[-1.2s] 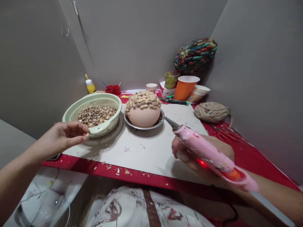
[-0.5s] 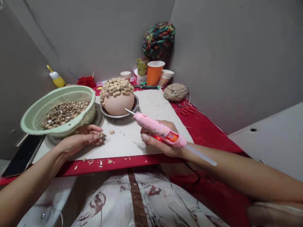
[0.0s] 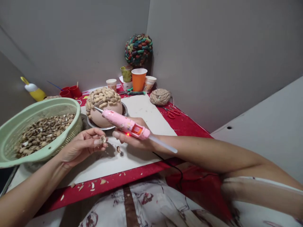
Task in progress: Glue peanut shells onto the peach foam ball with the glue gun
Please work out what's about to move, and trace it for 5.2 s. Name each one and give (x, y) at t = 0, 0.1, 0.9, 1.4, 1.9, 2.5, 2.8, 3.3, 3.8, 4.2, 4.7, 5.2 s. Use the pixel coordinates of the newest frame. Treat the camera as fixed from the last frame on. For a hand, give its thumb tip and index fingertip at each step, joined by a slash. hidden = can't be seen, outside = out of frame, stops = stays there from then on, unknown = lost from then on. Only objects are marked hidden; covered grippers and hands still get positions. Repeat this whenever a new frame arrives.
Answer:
pink hot glue gun: (123, 123) (122, 125) (118, 127) (126, 118) (172, 77) (145, 100) (143, 102) (137, 113) (132, 119) (132, 120) (130, 121) (128, 120)
peanut shell: (103, 139) (106, 138) (112, 136) (116, 126) (153, 82) (131, 107) (130, 109) (123, 119) (120, 125) (120, 127) (118, 129) (120, 126)
peanut shell: (119, 149) (119, 149) (119, 149) (119, 149) (119, 149) (119, 149) (110, 143) (96, 133) hidden hidden hidden hidden
left hand: (103, 143)/(103, 137) (104, 141)/(105, 135) (113, 140)/(109, 133) (120, 146)/(116, 144) (107, 139)/(104, 140) (113, 154)/(115, 149) (112, 158)/(115, 161) (96, 138)/(99, 133) (95, 125)/(100, 128) (81, 122)/(95, 119) (112, 136)/(110, 132) (120, 131)/(116, 127)
right hand: (113, 134)/(118, 136) (112, 135)/(116, 136) (112, 138)/(112, 134) (115, 128)/(121, 128) (150, 82)/(151, 86) (126, 107)/(134, 109) (126, 110)/(132, 111) (122, 121)/(127, 120) (121, 127)/(124, 126) (120, 129)/(123, 129) (120, 131)/(123, 131) (119, 132)/(126, 130)

